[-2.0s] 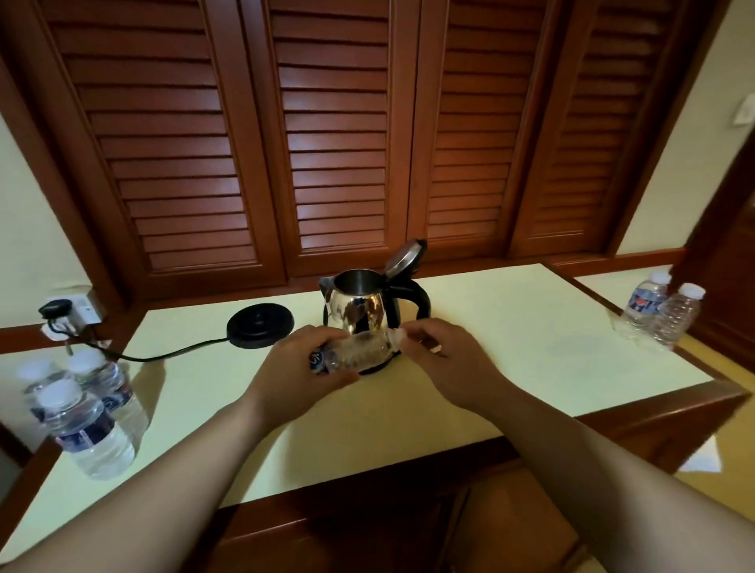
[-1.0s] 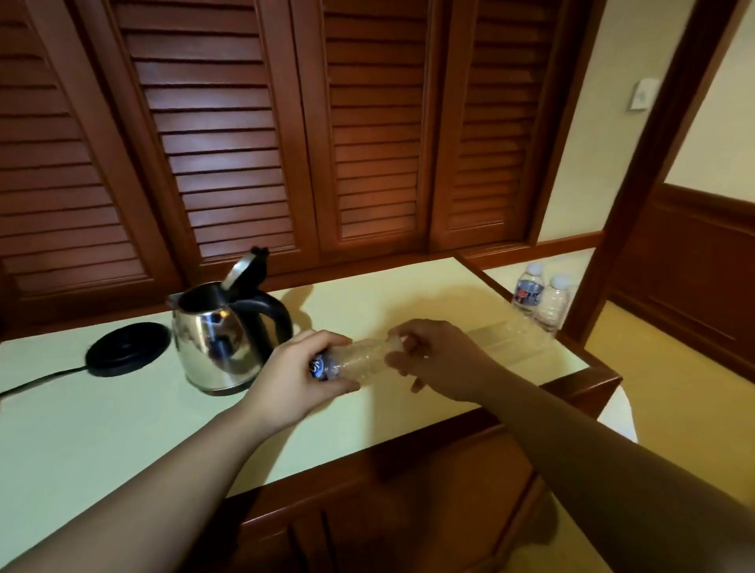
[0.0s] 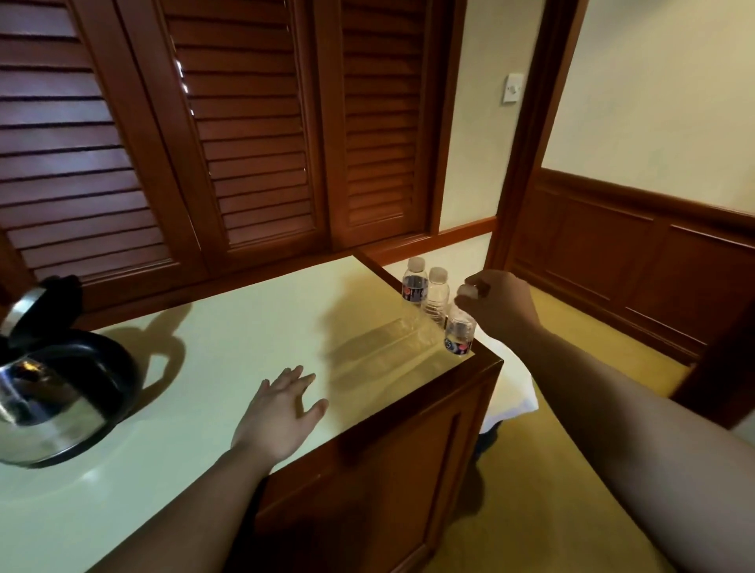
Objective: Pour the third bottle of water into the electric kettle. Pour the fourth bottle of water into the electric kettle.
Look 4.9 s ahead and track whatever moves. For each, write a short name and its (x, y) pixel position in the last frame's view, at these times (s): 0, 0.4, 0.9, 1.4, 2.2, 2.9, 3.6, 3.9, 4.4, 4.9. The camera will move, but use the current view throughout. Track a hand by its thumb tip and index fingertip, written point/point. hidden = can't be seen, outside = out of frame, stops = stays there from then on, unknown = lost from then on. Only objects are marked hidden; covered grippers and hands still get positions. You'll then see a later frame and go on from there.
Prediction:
white bottle cap: outside outside outside outside outside outside outside outside (55, 489) hidden
left hand: (323, 395)/(313, 367) (322, 398)/(309, 370) (206, 417)/(212, 420) outside outside outside outside outside outside outside
right hand: (458, 296)/(466, 282) (450, 300)/(466, 273) (314, 364)/(325, 326) outside/(19, 495) outside outside outside outside (92, 478)/(108, 457) (115, 444)/(152, 410)

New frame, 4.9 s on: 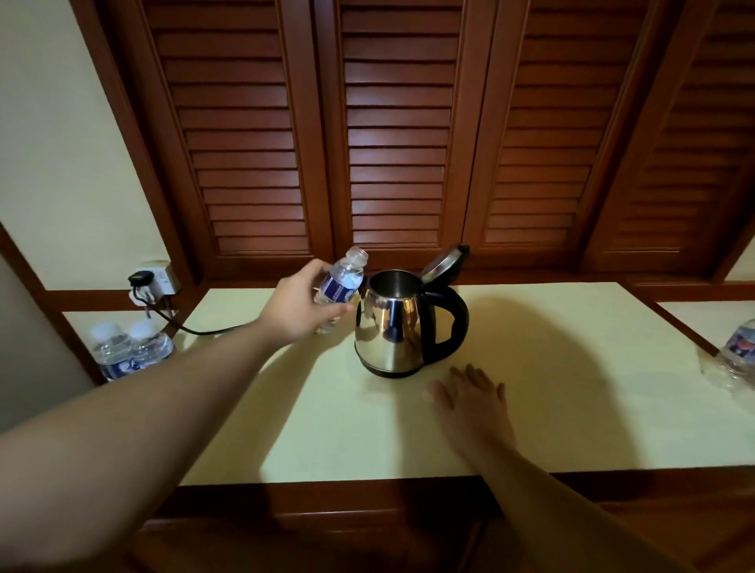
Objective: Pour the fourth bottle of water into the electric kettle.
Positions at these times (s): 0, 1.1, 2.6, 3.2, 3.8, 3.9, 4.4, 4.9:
clear plastic water bottle: (339, 289) (340, 251) (373, 247) (335, 263) (389, 366) (399, 367) (471, 375) (559, 385)
white bottle cap: hidden hidden hidden (440, 392) (442, 355) (449, 358) (525, 375) (614, 381)
left hand: (354, 310)/(338, 279) (328, 271)/(341, 233) (350, 253)/(371, 232) (332, 290)/(326, 257) (391, 390)/(390, 345) (397, 391)/(399, 343) (451, 395)/(457, 348) (523, 407)/(524, 357)
right hand: (438, 383)/(452, 366) (435, 384)/(451, 370) (436, 380)/(445, 378) (426, 391)/(435, 391) (443, 353)/(439, 336) (452, 354)/(445, 333) (508, 370)/(506, 353) (577, 366)/(589, 386)

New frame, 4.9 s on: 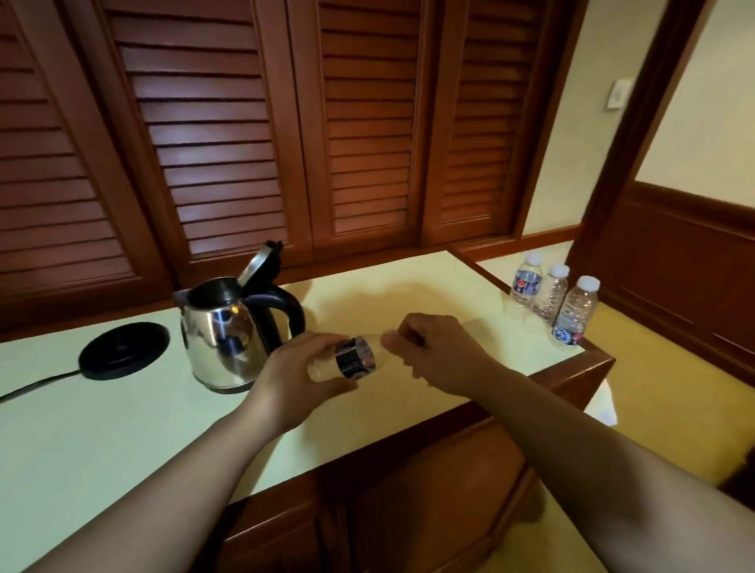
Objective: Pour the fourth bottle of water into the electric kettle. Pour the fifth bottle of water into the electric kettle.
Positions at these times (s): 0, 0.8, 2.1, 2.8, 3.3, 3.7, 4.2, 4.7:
clear plastic water bottle: (350, 359) (468, 308) (494, 291) stops
clear plastic water bottle: outside outside outside outside outside outside (17, 477) (28, 472)
white bottle cap: (388, 344) (474, 279) (502, 262) stops
left hand: (353, 384)/(349, 338) (466, 329)/(447, 314) (277, 425)/(272, 402) outside outside outside (90, 486)/(71, 465) (89, 481)/(76, 455)
right hand: (386, 334)/(401, 349) (506, 353)/(506, 340) (319, 407)/(326, 394) (107, 500)/(133, 442) (110, 501)/(131, 444) (115, 499)/(137, 445) outside/(32, 420) (7, 439)/outside

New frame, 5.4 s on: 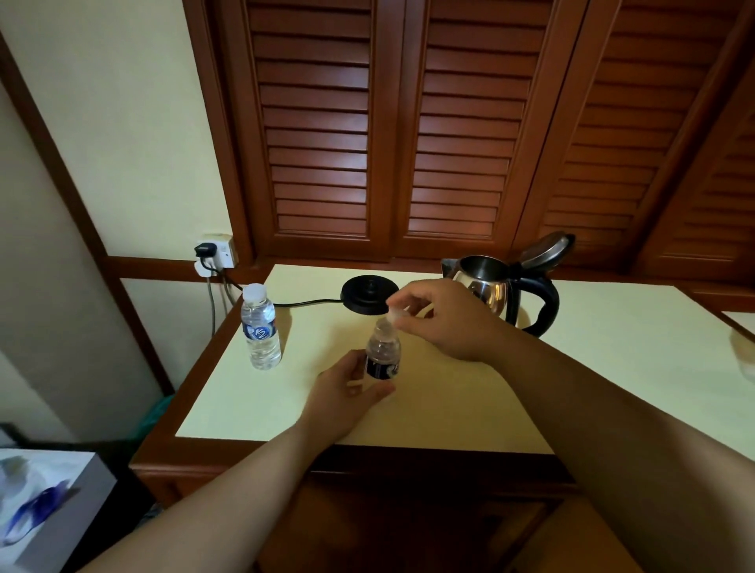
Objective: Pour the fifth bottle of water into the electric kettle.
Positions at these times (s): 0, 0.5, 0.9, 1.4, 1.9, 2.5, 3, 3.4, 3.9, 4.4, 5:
clear plastic water bottle: (382, 360) (403, 355) (426, 346) (432, 305) (431, 272) (432, 252) (433, 240) (437, 239) (441, 234) (456, 236) (438, 243)
white bottle cap: (398, 315) (516, 371) hidden hidden hidden hidden hidden hidden hidden hidden (544, 377)
left hand: (389, 384)/(380, 360) (417, 376)/(404, 359) (444, 368)/(429, 340) (446, 324)/(435, 297) (446, 291)/(432, 264) (428, 273)/(434, 243) (430, 259)/(436, 228) (436, 259)/(443, 226) (440, 245)/(452, 213) (447, 247)/(464, 219) (441, 263)/(439, 233)
right hand: (395, 313)/(389, 302) (502, 372)/(502, 364) (515, 387)/(515, 371) (525, 369)/(532, 353) (523, 371)/(529, 359) (525, 370)/(529, 362) (526, 369)/(530, 361) (524, 369)/(529, 359) (530, 368)/(526, 364) (534, 365)/(524, 372) (518, 376)/(523, 372)

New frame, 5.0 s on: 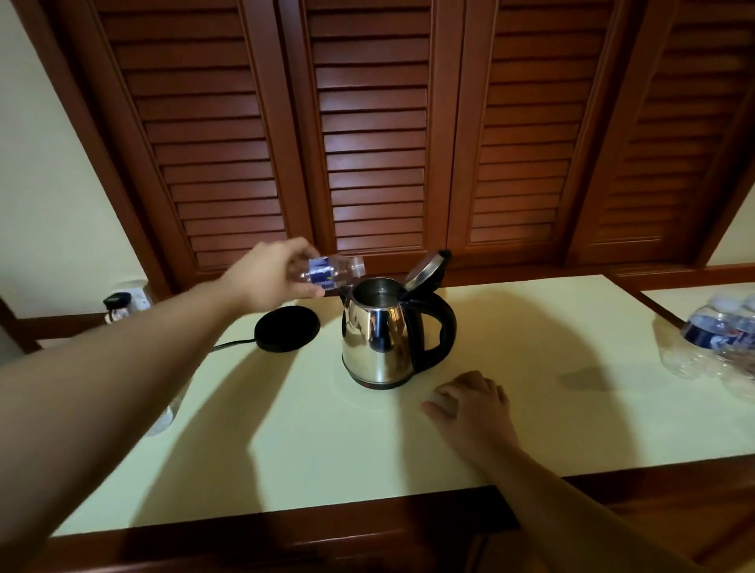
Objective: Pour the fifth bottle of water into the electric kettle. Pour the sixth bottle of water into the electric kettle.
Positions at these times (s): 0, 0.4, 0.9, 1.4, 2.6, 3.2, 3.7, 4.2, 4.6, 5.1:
clear plastic water bottle: (323, 273) (319, 379) (380, 416) (526, 406) (733, 367) (727, 360) stops
clear plastic water bottle: (162, 417) (162, 417) (162, 417) (162, 417) (162, 417) (162, 417) (162, 417) (162, 417) (148, 389) (272, 384)
white bottle cap: (445, 403) (401, 370) (425, 418) (598, 411) outside outside stops
white bottle cap: (112, 359) (112, 359) (112, 359) (112, 359) (112, 359) (112, 359) (112, 359) (112, 359) (135, 353) (267, 351)
left hand: (321, 297)/(318, 264) (328, 406)/(325, 367) (376, 442)/(386, 393) (529, 437)/(532, 384) (749, 385)/(721, 355) (616, 408)/(606, 396) (367, 452)/(363, 427) (187, 433)/(153, 437) (178, 400)/(149, 391) (296, 401)/(280, 385)
right hand: (425, 403)/(436, 395) (399, 373)/(400, 363) (432, 420)/(422, 393) (585, 400)/(587, 414) (736, 435)/(725, 421) (668, 415)/(657, 413) (390, 442)/(396, 416) (330, 448)/(340, 408) (335, 449)/(345, 410) (327, 416)/(344, 392)

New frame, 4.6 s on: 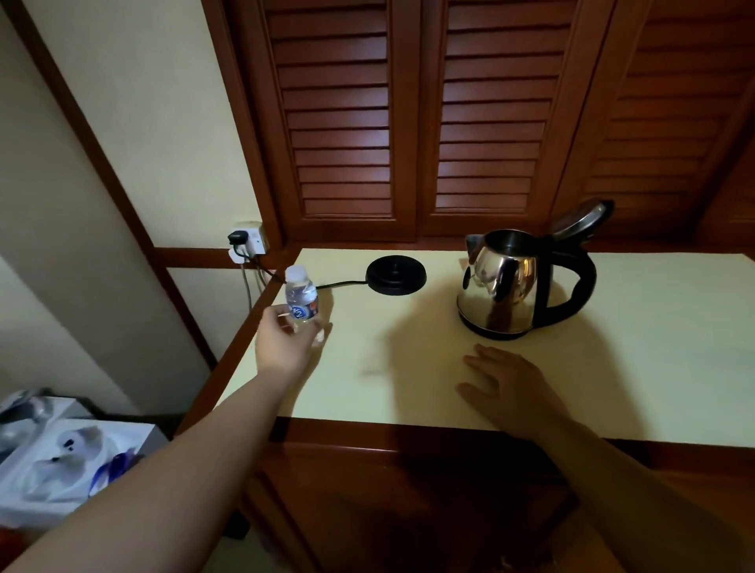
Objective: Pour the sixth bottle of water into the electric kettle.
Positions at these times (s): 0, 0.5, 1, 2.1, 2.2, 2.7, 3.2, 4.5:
clear plastic water bottle: (303, 307) (411, 317) (462, 340) (488, 334) (489, 333) (482, 318) (466, 239) (465, 214)
white bottle cap: (296, 274) (413, 284) (470, 302) (580, 339) (577, 353) hidden hidden hidden
left hand: (321, 321)/(294, 312) (427, 336)/(409, 321) (476, 370)/(455, 343) (504, 361)/(487, 332) (506, 357)/(487, 324) (496, 332)/(478, 310) (482, 256)/(467, 228) (463, 235)/(476, 197)
right hand: (461, 384)/(465, 352) (464, 351)/(473, 333) (447, 309)/(480, 314) (561, 343)/(561, 337) (557, 360)/(556, 350) (555, 352)/(561, 334) stops

